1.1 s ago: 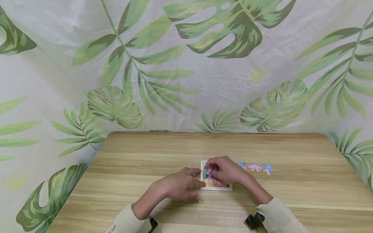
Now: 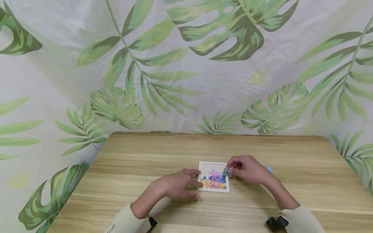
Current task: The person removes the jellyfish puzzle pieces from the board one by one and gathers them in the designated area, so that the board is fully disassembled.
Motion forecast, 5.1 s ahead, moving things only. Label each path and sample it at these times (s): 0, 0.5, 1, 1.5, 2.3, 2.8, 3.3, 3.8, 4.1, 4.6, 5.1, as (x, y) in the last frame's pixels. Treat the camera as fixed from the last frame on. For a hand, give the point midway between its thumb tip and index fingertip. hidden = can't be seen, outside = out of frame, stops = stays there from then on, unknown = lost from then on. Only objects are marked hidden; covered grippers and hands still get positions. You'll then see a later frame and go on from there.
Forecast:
green and purple puzzle piece: (227, 172) (240, 175) (246, 178) stops
right hand: (222, 169) (233, 173) (238, 176) (238, 177) (238, 177) (236, 176) (225, 172) (213, 172) (209, 173) stops

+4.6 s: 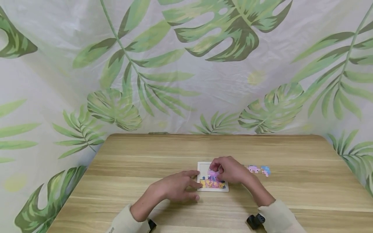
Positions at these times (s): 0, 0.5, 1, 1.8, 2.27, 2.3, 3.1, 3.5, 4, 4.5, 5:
pink and purple puzzle piece: (213, 175) (213, 175) (213, 174) (218, 173) (231, 173) (232, 173) (252, 177) (257, 179) stops
right hand: (207, 174) (207, 172) (206, 170) (212, 168) (223, 168) (224, 168) (244, 172) (248, 174) (248, 176) stops

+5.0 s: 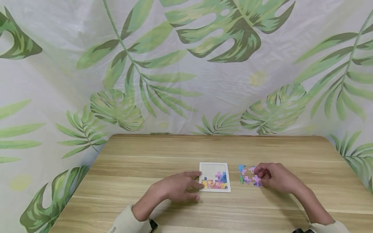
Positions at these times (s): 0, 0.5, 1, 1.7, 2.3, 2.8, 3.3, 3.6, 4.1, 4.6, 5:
pink and dark blue puzzle piece: (222, 177) (222, 177) (222, 177) (222, 177) (222, 177) (222, 179) (222, 178) (222, 179) (221, 177) (231, 176) (243, 177)
right hand: (250, 179) (250, 178) (244, 176) (224, 174) (215, 175) (216, 177) (215, 177) (215, 176) (216, 173) (224, 173) (235, 175)

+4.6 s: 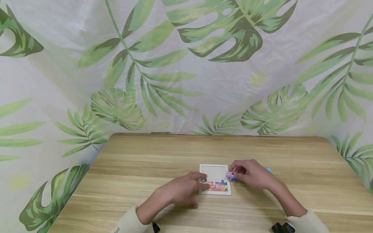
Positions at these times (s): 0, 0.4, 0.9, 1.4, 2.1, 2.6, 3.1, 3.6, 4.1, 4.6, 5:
pink and dark blue puzzle piece: (231, 176) (243, 177) (258, 180) (269, 182) stops
right hand: (225, 173) (236, 174) (250, 178) (261, 179) (262, 180) (264, 180) (264, 182) (261, 183) (261, 183) (255, 181) (233, 179)

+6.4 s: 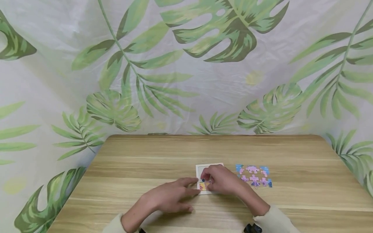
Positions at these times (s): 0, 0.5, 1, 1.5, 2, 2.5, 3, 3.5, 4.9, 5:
yellow corner puzzle piece with blue tab: (203, 186) (203, 185) (204, 185) (212, 183) (230, 182) (242, 188) (244, 193) stops
right hand: (199, 183) (198, 182) (198, 180) (208, 177) (223, 177) (235, 182) (236, 187) (237, 189) (220, 181) (218, 181)

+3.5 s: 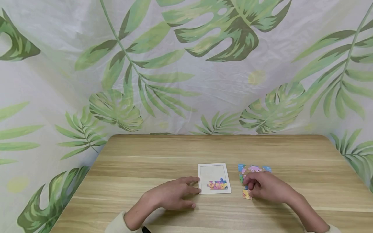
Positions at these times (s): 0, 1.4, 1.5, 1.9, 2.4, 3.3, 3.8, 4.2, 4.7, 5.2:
orange and pink puzzle piece: (213, 185) (213, 185) (213, 185) (213, 185) (213, 185) (213, 184) (213, 184) (214, 183) (228, 185) (245, 191)
right hand: (239, 189) (222, 181) (220, 181) (210, 181) (208, 182) (208, 182) (206, 181) (209, 179) (223, 181) (238, 185)

